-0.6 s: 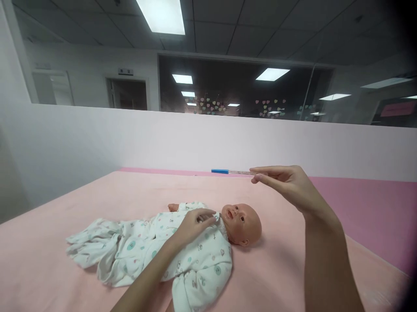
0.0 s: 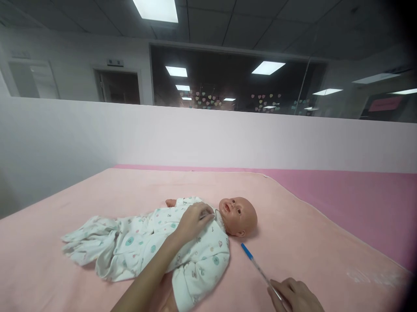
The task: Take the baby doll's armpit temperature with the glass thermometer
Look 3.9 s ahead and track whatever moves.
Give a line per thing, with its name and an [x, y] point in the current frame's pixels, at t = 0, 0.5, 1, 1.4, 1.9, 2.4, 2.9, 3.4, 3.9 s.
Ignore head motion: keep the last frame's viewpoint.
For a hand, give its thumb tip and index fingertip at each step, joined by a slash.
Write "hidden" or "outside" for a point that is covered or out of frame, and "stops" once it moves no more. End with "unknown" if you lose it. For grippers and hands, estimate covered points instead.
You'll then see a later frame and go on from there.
left hand: [213, 214]/[215, 216] [207, 209]/[209, 206] [210, 214]/[216, 211] [212, 218]/[218, 213] [209, 213]/[215, 213] [209, 215]/[211, 216] [204, 209]/[209, 207] [197, 216]/[200, 209] [194, 216]/[198, 205]

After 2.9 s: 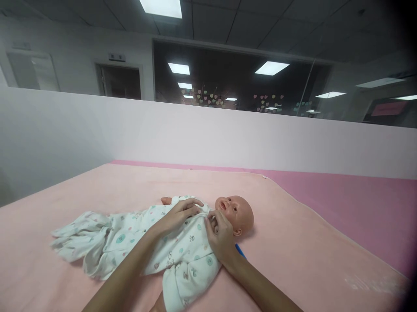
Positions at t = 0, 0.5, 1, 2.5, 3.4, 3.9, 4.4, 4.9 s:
left hand: [199, 208]/[204, 206] [190, 215]/[194, 208] [188, 215]/[193, 204] [186, 227]/[190, 211] [186, 228]/[190, 211] [188, 218]/[192, 200] stops
right hand: [207, 219]/[208, 223] [200, 219]/[193, 217] [193, 227]/[190, 223] [196, 223]/[193, 224] [197, 223]/[193, 224] [197, 223]/[192, 223] [197, 222]/[192, 222] [192, 225]/[191, 222]

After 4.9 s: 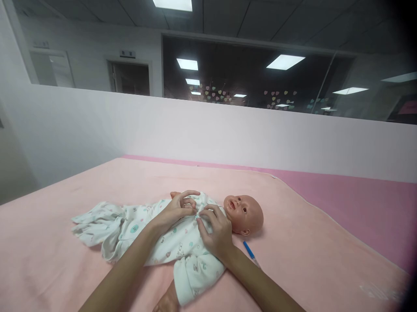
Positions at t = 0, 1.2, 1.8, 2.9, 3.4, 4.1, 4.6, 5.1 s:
left hand: [197, 212]/[200, 193] [195, 210]/[200, 196] [178, 214]/[183, 208] [173, 222]/[182, 214] [178, 219]/[184, 214] [177, 228]/[186, 213] [178, 227]/[185, 215] [178, 219]/[185, 210]
right hand: [202, 220]/[200, 217] [202, 219]/[198, 216] [183, 222]/[179, 219] [183, 225]/[183, 227] [183, 224]/[182, 221] [187, 222]/[185, 224] [188, 221]/[184, 222] [183, 225]/[182, 223]

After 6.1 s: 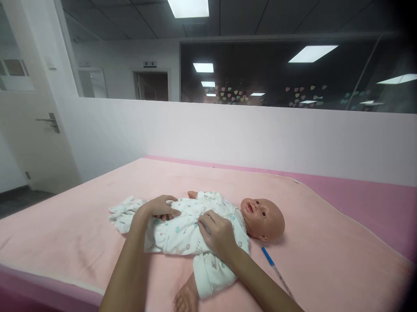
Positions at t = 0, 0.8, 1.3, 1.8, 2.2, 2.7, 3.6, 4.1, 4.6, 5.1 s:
glass thermometer with blue end: [278, 273] [278, 273] [281, 274] [283, 241] [216, 183] [226, 182] [224, 178] [267, 161] [251, 169] [230, 179]
left hand: [179, 214]/[178, 202] [178, 213]/[184, 194] [188, 176]/[191, 163] [205, 188]/[209, 182] [195, 187]/[201, 181] [205, 189]/[210, 181] [211, 188]/[212, 181] [222, 202]/[225, 201] [223, 202]/[226, 203] [229, 207]/[231, 210]
right hand: [202, 222]/[200, 223] [202, 221]/[199, 223] [286, 272]/[286, 274] [299, 251]/[293, 251] [234, 182]/[234, 186] [244, 185]/[243, 183] [230, 162]/[247, 175] [278, 152]/[280, 175] [252, 158]/[264, 178] [228, 168]/[244, 183]

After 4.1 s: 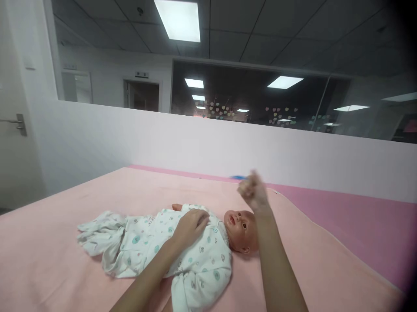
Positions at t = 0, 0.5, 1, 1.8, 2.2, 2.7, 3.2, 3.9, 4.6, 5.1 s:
glass thermometer with blue end: [244, 179] [229, 186] [209, 197] [261, 291] [257, 287] [250, 278] stops
white patterned baby onesie: [170, 242] [170, 242] [170, 242] [170, 242] [167, 245] [167, 246] [170, 247] [166, 249] stops
left hand: [206, 217]/[209, 217] [207, 218]/[211, 219] [213, 223]/[215, 226] [212, 230]/[214, 231] [211, 226]/[214, 226] [210, 225]/[217, 224] [210, 231]/[216, 227] [193, 238]/[202, 222] [194, 236]/[202, 220] [193, 231]/[199, 222]
right hand: [256, 170]/[258, 190] [233, 175]/[245, 193] [212, 184]/[226, 198] [268, 297]/outside [228, 236]/[233, 248] [216, 232]/[209, 223] [215, 233]/[211, 229] [203, 232]/[197, 229] [199, 237]/[194, 237] [199, 236]/[193, 234]

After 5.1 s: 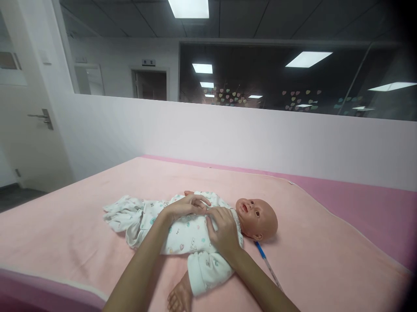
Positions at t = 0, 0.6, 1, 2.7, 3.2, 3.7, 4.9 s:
glass thermometer with blue end: [268, 265] [268, 265] [268, 265] hidden hidden [266, 233] hidden
left hand: [205, 214]/[211, 206] [206, 213]/[211, 208] [201, 214]/[206, 206] [210, 199]/[212, 197] [223, 217]/[221, 215] [215, 193]/[216, 202] [204, 193]/[207, 191]
right hand: [210, 218]/[206, 216] [210, 216]/[207, 217] [213, 218]/[210, 220] [245, 216]/[247, 214] unknown

